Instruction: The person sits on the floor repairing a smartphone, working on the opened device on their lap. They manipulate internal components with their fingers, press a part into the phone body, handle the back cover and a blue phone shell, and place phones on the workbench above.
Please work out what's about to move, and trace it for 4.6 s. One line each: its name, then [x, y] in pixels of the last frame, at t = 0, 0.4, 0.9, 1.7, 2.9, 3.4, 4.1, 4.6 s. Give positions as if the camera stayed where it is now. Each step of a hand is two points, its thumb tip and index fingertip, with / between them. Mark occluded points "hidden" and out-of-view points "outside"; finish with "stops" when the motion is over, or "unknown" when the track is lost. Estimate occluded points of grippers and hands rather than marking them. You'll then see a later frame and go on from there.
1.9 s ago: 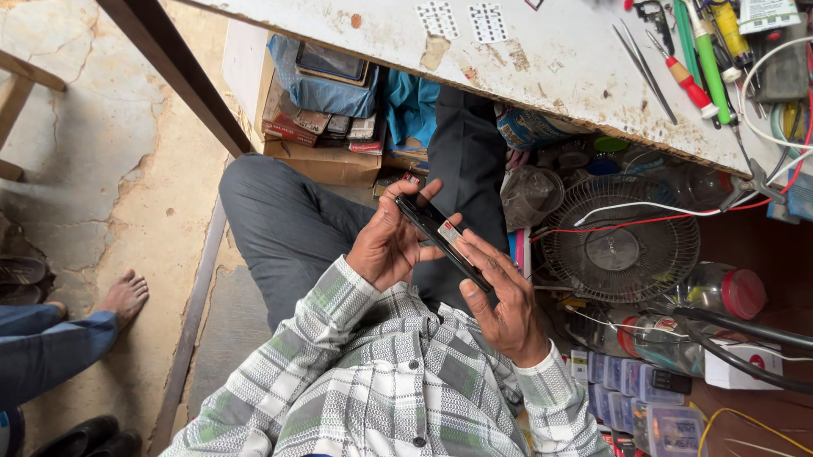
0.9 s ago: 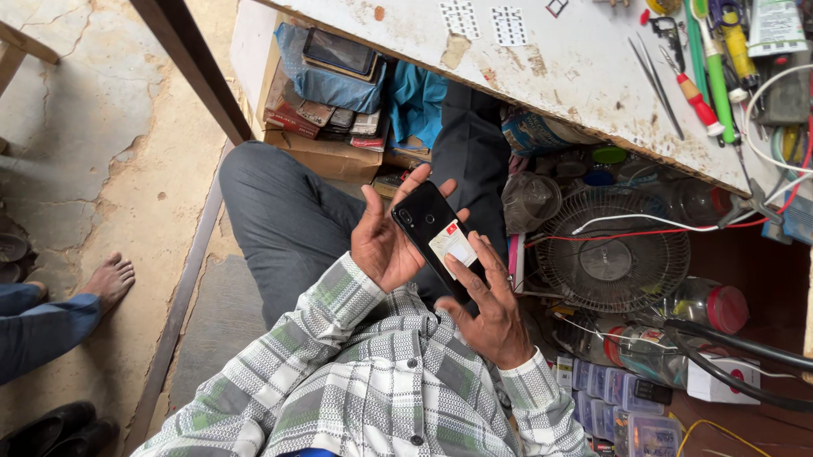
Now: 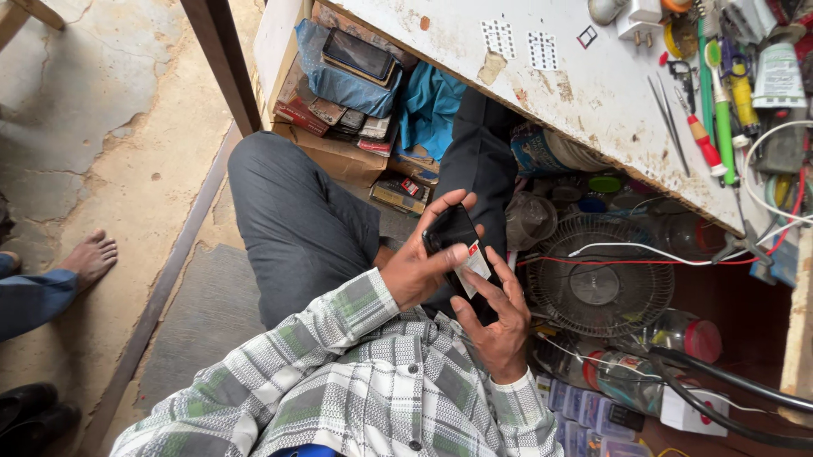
black smartphone with white sticker: [462, 258] [473, 274] [473, 274] [465, 271] [452, 243] [457, 236] [464, 251] [456, 242]
left hand: [462, 248]/[461, 193] [447, 246]/[464, 244] [429, 230]/[439, 231] [422, 224]/[431, 227] [445, 239]/[449, 195] [435, 232]/[441, 184] [461, 257]/[458, 215] [456, 249]/[451, 205]
right hand: [456, 303]/[467, 273] [492, 316]/[485, 280] [480, 301]/[486, 269] [466, 315]/[475, 271] [435, 294]/[494, 250] [463, 287]/[470, 256] [497, 281]/[452, 264] [466, 274]/[455, 267]

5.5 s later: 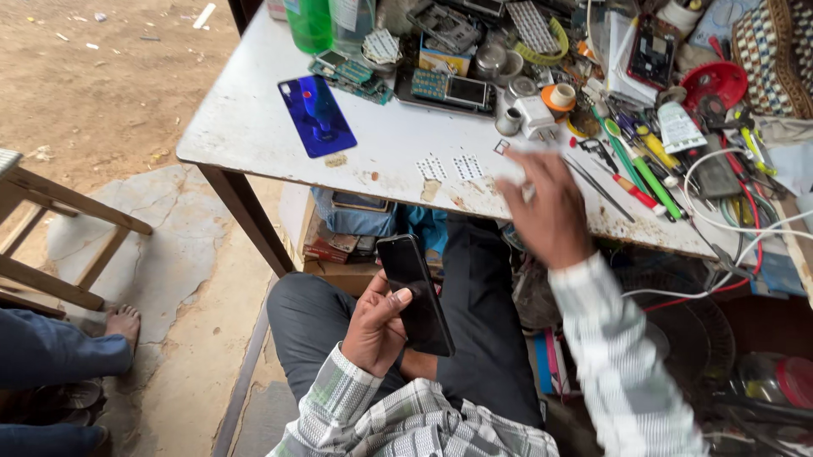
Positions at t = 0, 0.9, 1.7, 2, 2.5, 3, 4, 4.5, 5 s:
black smartphone with white sticker: [415, 294] [429, 315] [466, 372] [471, 379] [473, 385] [472, 386] [471, 394] [474, 394] [482, 393]
small SIM card tray: [502, 147] [543, 243] [492, 347] [501, 344] [496, 367] [483, 363] [481, 377] hidden hidden
left hand: [406, 294]/[407, 264] [429, 320]/[424, 290] [446, 390]/[466, 361] [450, 394]/[469, 366] [452, 398]/[473, 374] [452, 400]/[472, 370] [453, 405]/[474, 376] stops
right hand: [502, 186]/[511, 156] [543, 250]/[551, 238] [499, 344]/[494, 328] [506, 346]/[502, 326] [504, 367]/[501, 361] [493, 359]/[481, 350] [494, 384]/[492, 372] [500, 398]/[494, 382] [503, 396]/[504, 374]

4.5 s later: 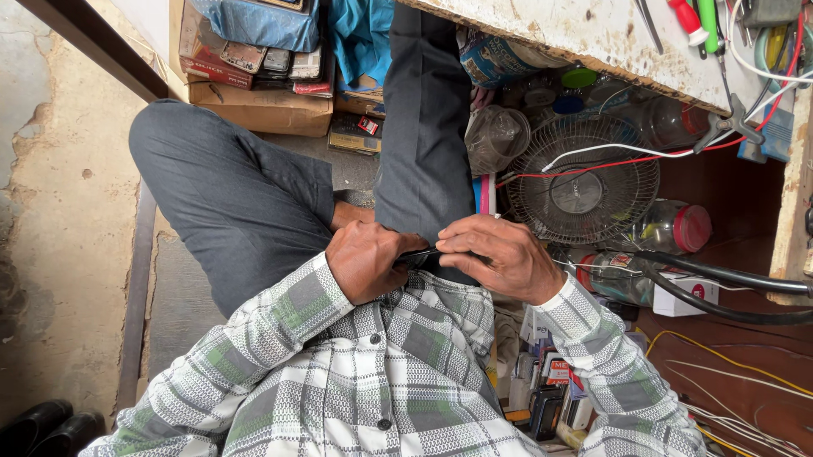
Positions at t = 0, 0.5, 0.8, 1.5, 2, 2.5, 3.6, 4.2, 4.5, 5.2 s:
black smartphone with white sticker: [419, 258] [428, 255] [424, 258] [414, 190] [422, 201] [407, 212] [426, 152] outside [352, 13] outside
left hand: [398, 269]/[424, 242] [395, 271]/[424, 242] [397, 275]/[426, 245] [414, 195]/[399, 161] [420, 197]/[410, 149] [401, 193]/[407, 144] [416, 191]/[403, 124] [378, 56]/outside [374, 59]/outside [444, 50]/outside
right hand: [449, 263]/[445, 248] [450, 258]/[455, 237] [452, 263]/[448, 251] [383, 264]/[439, 201] [421, 260]/[422, 191] [407, 267]/[412, 199] [394, 209]/[489, 157] [437, 91]/[492, 4] [437, 95]/[423, 61] [491, 87]/outside

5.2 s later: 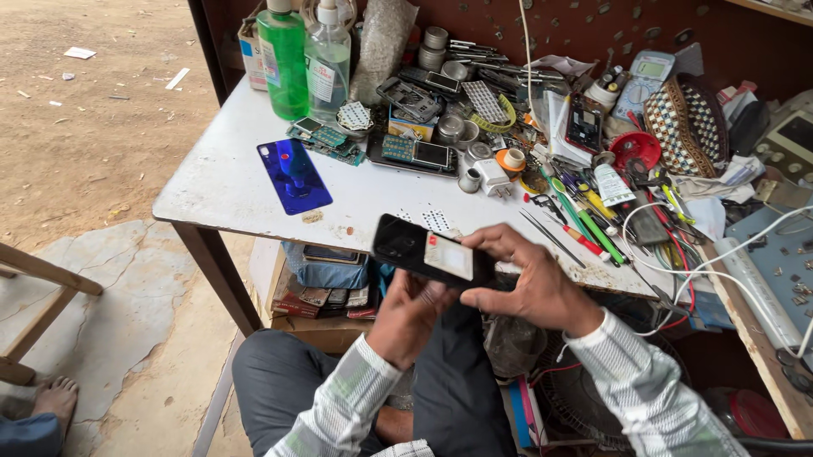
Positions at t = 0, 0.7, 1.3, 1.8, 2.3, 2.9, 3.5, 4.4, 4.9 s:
black smartphone with white sticker: [433, 253] [459, 236] stops
blue phone back cover: [295, 175] [295, 175] [295, 175] [295, 175] [295, 175] [295, 175] [295, 175] [372, 217] [459, 375]
opened red-framed smartphone: [583, 124] [583, 124] [583, 124] [583, 124] [580, 98] [422, 277] [330, 362] [316, 377] [340, 388]
left hand: [442, 286]/[423, 232] [452, 314]/[434, 267] [444, 324]/[432, 277] [442, 328]/[431, 291] [438, 334]/[431, 297] [405, 314]/[369, 266] [329, 353]/[308, 321] [324, 357]/[317, 341] [345, 366]/[342, 353]
right hand: [470, 303]/[469, 248] [486, 274]/[487, 205] [493, 262]/[495, 192] [549, 122]/[606, 101] [563, 115]/[630, 86] [451, 332]/[485, 251] [279, 249]/[291, 176] [431, 232]/[425, 234] [489, 386]/[461, 376]

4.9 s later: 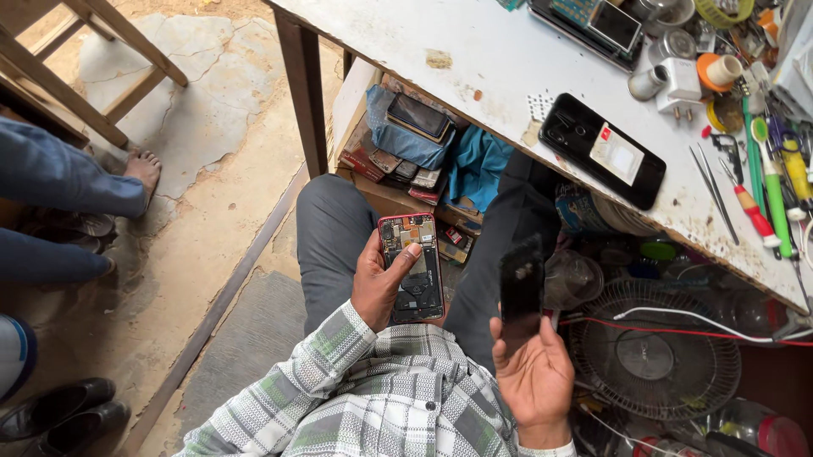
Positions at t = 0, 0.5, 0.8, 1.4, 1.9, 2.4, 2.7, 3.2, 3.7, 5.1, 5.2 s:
blue phone back cover: [521, 298] [520, 312] [496, 304] [450, 270] [439, 269] [440, 269] [442, 268] [458, 253] [475, 259] [469, 64] [487, 109]
opened red-framed smartphone: [412, 268] [417, 279] [415, 278] [419, 268] [433, 271] [435, 272] [438, 270] [460, 255] [482, 259] [449, 281] [449, 294]
left hand: [415, 246]/[413, 232] [422, 253]/[419, 240] [419, 251]/[417, 240] [386, 241]/[436, 238] [421, 253]/[432, 235] [427, 257]/[434, 237] [430, 252]/[437, 234] [444, 238]/[451, 216] [475, 257]/[467, 214] [422, 251]/[456, 239] [434, 266]/[460, 255]
right hand: [549, 321]/[524, 300] [560, 358]/[515, 310] [515, 356]/[497, 302] [441, 328]/[461, 279] [432, 330]/[440, 282] [429, 329]/[438, 283] [427, 330]/[453, 280] [482, 308]/[507, 272] [470, 327]/[532, 279] [527, 114]/[582, 74] [656, 97]/[677, 77]

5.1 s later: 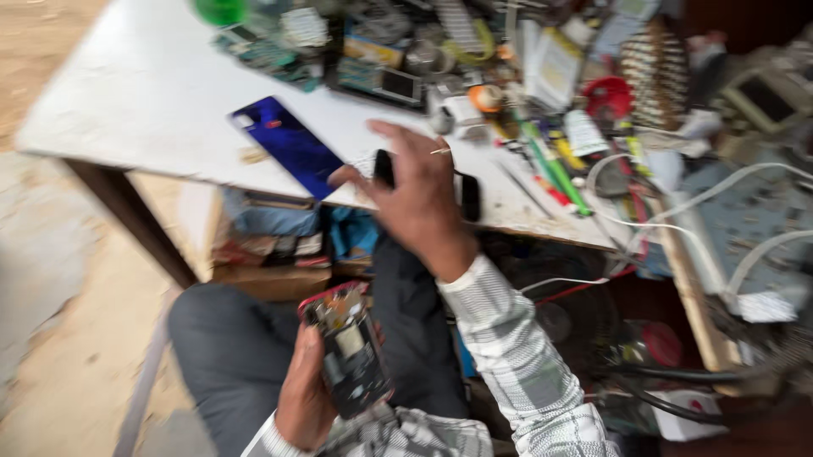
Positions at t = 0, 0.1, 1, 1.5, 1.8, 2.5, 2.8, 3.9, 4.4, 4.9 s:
blue phone back cover: [288, 147] [327, 185] stops
opened red-framed smartphone: [347, 349] [354, 360] [406, 376] [409, 375] [409, 380] [416, 382] stops
small black motherboard cover: [519, 151] [519, 151] [519, 151] [487, 210] [468, 246] [421, 333] stops
left hand: [312, 330]/[343, 302] [331, 337]/[355, 314] [409, 356]/[402, 316] [412, 363]/[400, 315] [412, 370]/[402, 320] [420, 371]/[405, 314] [419, 371]/[404, 314] [410, 353]/[406, 314] [403, 346]/[407, 315] [407, 351]/[409, 315]
right hand: [354, 177]/[385, 133] [448, 133]/[458, 113] [527, 163]/[539, 159] [533, 149]/[532, 144] [585, 167]/[588, 171] [445, 335]/[442, 328] [436, 331]/[433, 325] stops

